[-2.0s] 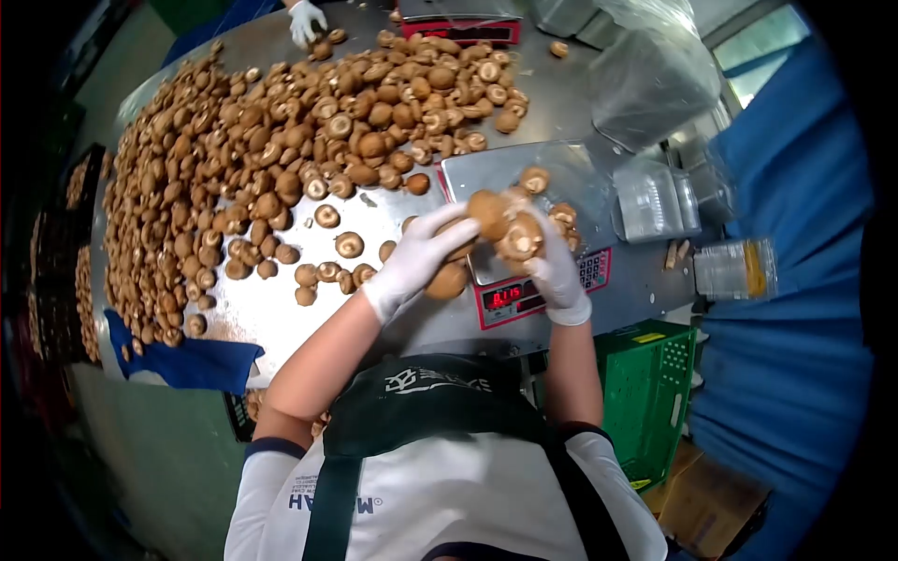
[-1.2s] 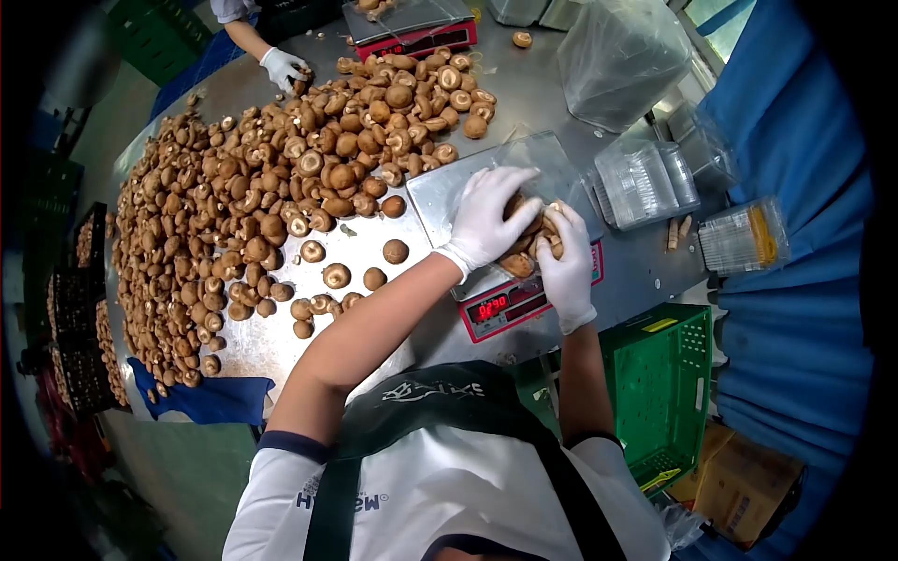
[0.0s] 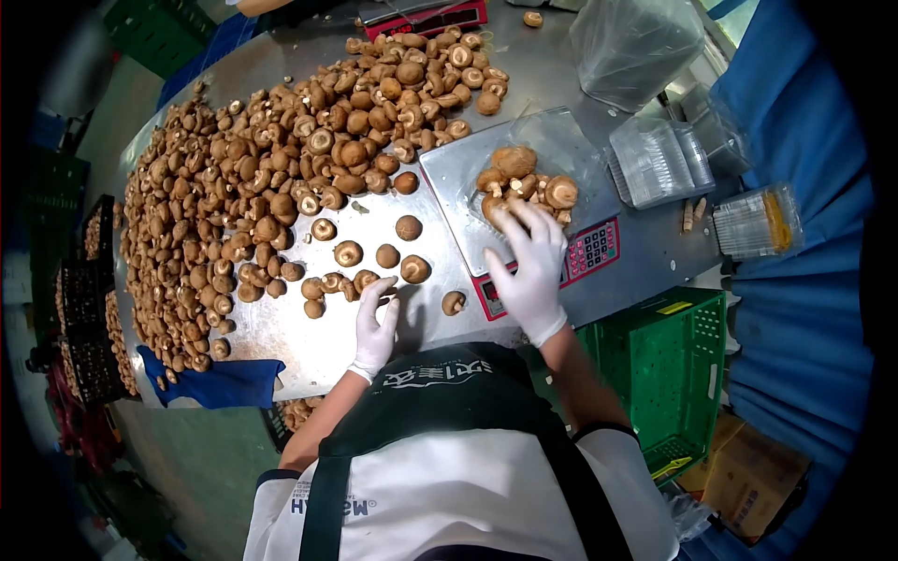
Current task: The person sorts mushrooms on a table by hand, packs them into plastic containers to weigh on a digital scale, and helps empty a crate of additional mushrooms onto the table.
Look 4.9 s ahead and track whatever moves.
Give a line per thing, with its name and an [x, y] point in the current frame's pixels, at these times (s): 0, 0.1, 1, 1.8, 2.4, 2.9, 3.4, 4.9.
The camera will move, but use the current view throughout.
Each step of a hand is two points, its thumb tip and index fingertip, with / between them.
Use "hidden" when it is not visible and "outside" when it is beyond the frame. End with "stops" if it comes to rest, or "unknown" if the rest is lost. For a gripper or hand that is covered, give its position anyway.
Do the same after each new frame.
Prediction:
clear plastic clamshell container: [528, 194] [528, 194] [531, 200] [527, 211] [523, 214] [521, 213] [697, 332] [656, 336]
handful of brown mushrooms: [516, 199] [516, 199] [523, 198] [520, 213] [514, 218] [515, 216] [697, 334] hidden
left hand: [396, 303]/[395, 282] [406, 293]/[405, 270] [524, 208]/[518, 148] [462, 225]/[465, 228] [468, 251]/[464, 248] [450, 185]/[427, 156] [603, 339]/[614, 319] [406, 355]/[401, 338]
right hand: [498, 244]/[499, 213] [515, 234]/[515, 207] [530, 217]/[542, 177] [580, 249]/[590, 224] [583, 246]/[581, 220] [574, 280]/[569, 262] [670, 351]/[677, 343] [672, 158]/[672, 161]

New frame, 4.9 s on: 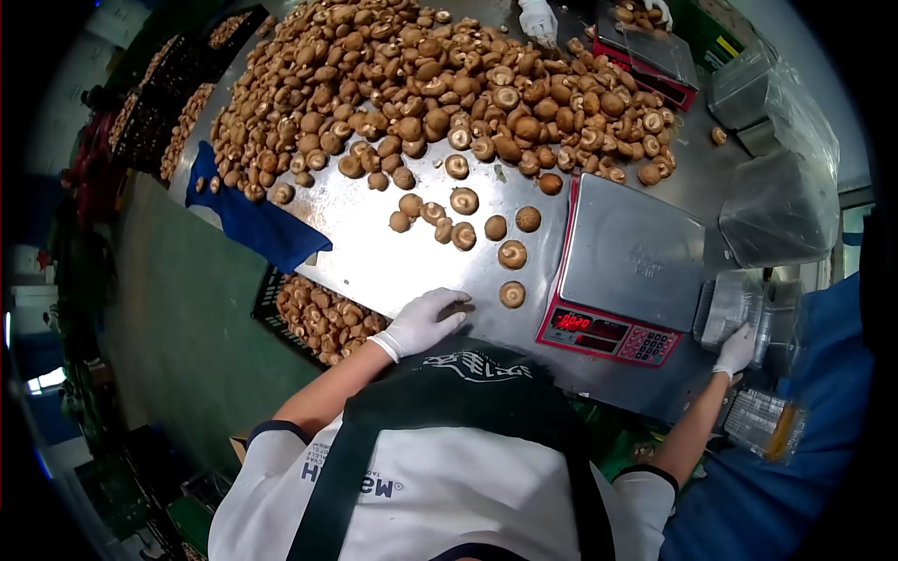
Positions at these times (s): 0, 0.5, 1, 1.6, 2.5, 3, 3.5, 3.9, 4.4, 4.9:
clear plastic clamshell container: [732, 309] [723, 311] [749, 312] [636, 286] stops
brown shiitake mushroom: [512, 254] [513, 252] [496, 249] [428, 282] [409, 292] [403, 287] [426, 300] [417, 316] [426, 285] hidden
brown shiitake mushroom: [512, 295] [512, 295] [512, 295] [508, 297] [413, 268] [407, 264] [438, 277] [442, 280] [426, 254] hidden
brown shiitake mushroom: [464, 201] [464, 201] [464, 201] [464, 201] [464, 201] [480, 184] [452, 243] [446, 249] [440, 257] [672, 284]
left hand: [463, 318]/[467, 301] [515, 278]/[525, 260] [484, 248]/[486, 224] [422, 263]/[431, 264] [399, 255]/[408, 256] [388, 248]/[404, 254] [418, 259]/[433, 250] [423, 284]/[426, 280] [398, 236]/[418, 230] [657, 319]/[664, 260]
right hand: [748, 323]/[745, 325] [724, 324]/[725, 326] [758, 321]/[761, 314] [498, 311]/[506, 279] [451, 233]/[463, 208] [479, 179]/[477, 176] [457, 238]/[456, 225] [441, 259]/[440, 236] [446, 248]/[443, 244] [641, 283]/[660, 263]

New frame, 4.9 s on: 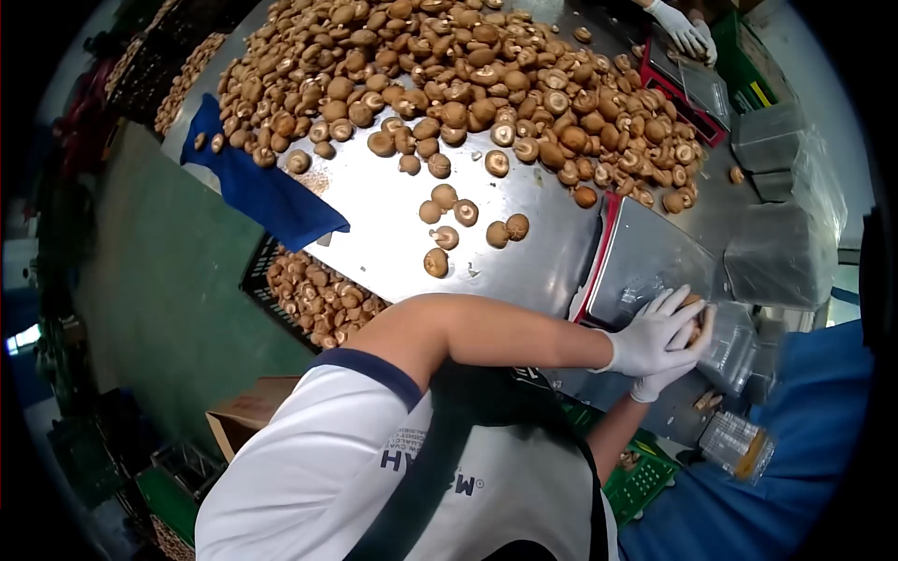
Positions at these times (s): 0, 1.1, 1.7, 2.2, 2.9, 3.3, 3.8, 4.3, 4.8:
brown shiitake mushroom: [695, 320] [654, 329] hidden hidden hidden hidden hidden hidden hidden
large brown shiitake mushroom: hidden hidden hidden hidden [407, 162] [425, 186] [450, 220] [459, 257] [551, 308]
brown shiitake mushroom: hidden hidden hidden hidden [467, 146] [506, 163] [499, 228] [503, 265] hidden
left hand: [684, 352]/[698, 302] [447, 217]/[438, 195] [458, 198]/[456, 181] [418, 158]/[415, 139] [386, 152]/[410, 156] [408, 188]/[423, 178] [456, 246]/[437, 182] [463, 284]/[450, 218] [489, 300]/[485, 258]
right hand: [668, 314]/[685, 298] [546, 246]/[530, 229] [490, 142]/[494, 124] [465, 190]/[458, 174] [469, 155]/[468, 135] [522, 163]/[500, 157] [493, 253]/[533, 192] [497, 288]/[536, 232] [537, 321]/[557, 281]

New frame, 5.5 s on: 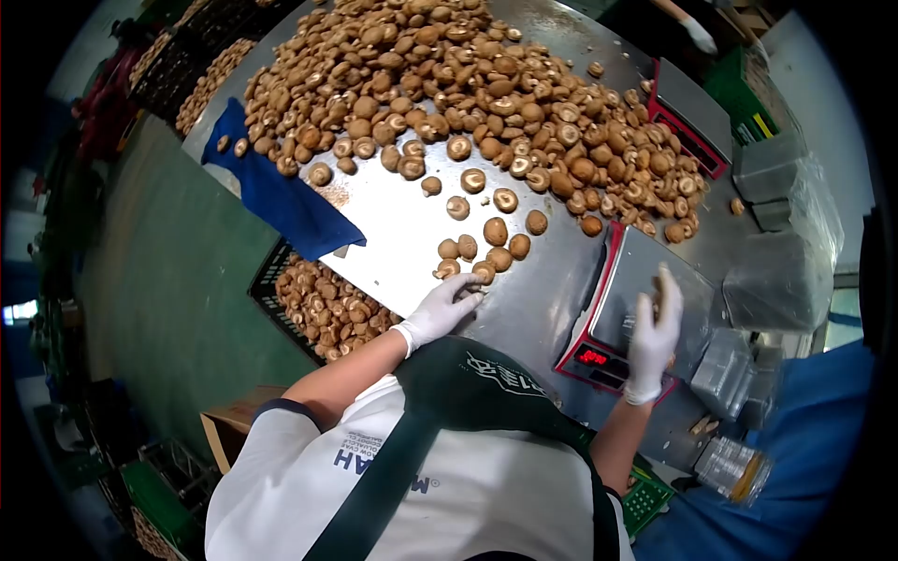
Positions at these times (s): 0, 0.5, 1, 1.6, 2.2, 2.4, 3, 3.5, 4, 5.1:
large brown shiitake mushroom: [625, 345] [663, 355] stops
left hand: [480, 298]/[481, 282] [412, 171]/[394, 147] [462, 196]/[442, 165] [421, 236]/[404, 202] [463, 230]/[455, 195] [403, 162]/[393, 137] [386, 194]/[417, 197] [447, 258]/[437, 229] [500, 286]/[503, 244] [475, 229]/[475, 219]
right hand: [645, 299]/[662, 270] [490, 248]/[500, 221] [550, 178]/[558, 159] [529, 262]/[539, 234] [524, 242]/[547, 222] [531, 240]/[546, 225] [572, 256]/[548, 251] [524, 274]/[536, 259] [518, 258]/[504, 254] [515, 201]/[522, 184]

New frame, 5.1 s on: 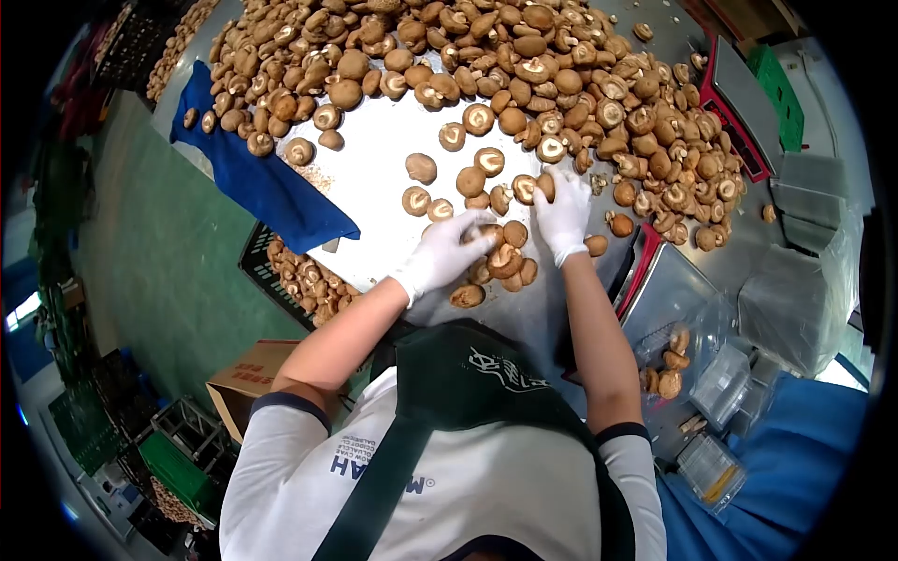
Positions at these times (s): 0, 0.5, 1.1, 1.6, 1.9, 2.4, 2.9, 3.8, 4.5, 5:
handful of brown mushrooms: hidden hidden [469, 218] [472, 259] [503, 285] [541, 308] [684, 389] [664, 373] stops
handful of brown mushrooms: hidden hidden hidden hidden hidden hidden hidden hidden [501, 185] [472, 274]
left hand: [491, 240]/[490, 221] [536, 155]/[545, 132] [452, 187]/[490, 192] [452, 226]/[486, 225] [488, 266]/[505, 253] [534, 351]/[545, 315] [630, 414]/[654, 394] [518, 136]/[526, 110] [481, 175]/[508, 161] [466, 241]/[489, 251]
right hand: [539, 192]/[549, 171] [578, 122]/[580, 100] [580, 198]/[591, 190] [553, 260]/[562, 233] [514, 311]/[518, 280] [558, 350]/[555, 312] [685, 413]/[709, 395] [647, 169]/[660, 145] [585, 183]/[602, 164] [584, 199]/[590, 173]

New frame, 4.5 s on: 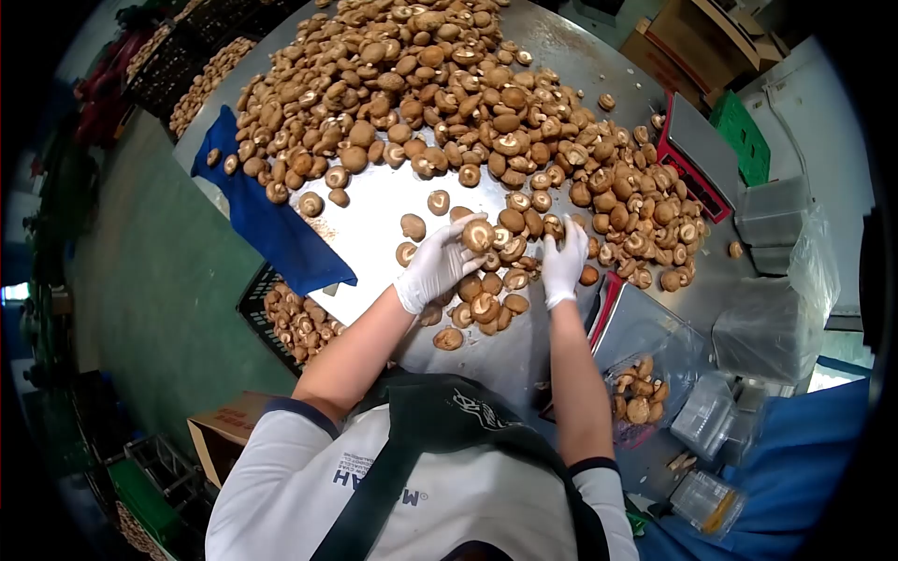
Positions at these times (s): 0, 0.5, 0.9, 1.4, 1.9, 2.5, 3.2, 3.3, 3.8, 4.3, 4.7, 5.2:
handful of brown mushrooms: [477, 236] [454, 311] [494, 332] [485, 385] [488, 376] [482, 374] [477, 340] [483, 314] [478, 293] [485, 358] [632, 398] [632, 387]
large brown shiitake mushroom: hidden hidden hidden hidden hidden hidden hidden [537, 215] [535, 274] [534, 360] [668, 454] [652, 436]
left hand: [461, 227]/[483, 217] [449, 285]/[468, 294] [491, 333]/[498, 327] [485, 392]/[485, 374] [481, 394]/[493, 369] [484, 392]/[487, 368] [481, 342]/[486, 321] [480, 312]/[487, 293] [470, 267]/[497, 276] [497, 344]/[513, 349] [631, 421]/[655, 390] [593, 353]/[592, 347]
right hand: [550, 237]/[564, 219] [548, 248]/[553, 227] [506, 343]/[511, 314] [501, 377]/[488, 378] [511, 368]/[506, 354] [493, 364]/[485, 359] [535, 231]/[545, 217] [538, 214]/[546, 203] [558, 274]/[537, 261] [530, 362]/[533, 335] [659, 448]/[681, 441] [664, 462]/[684, 453]

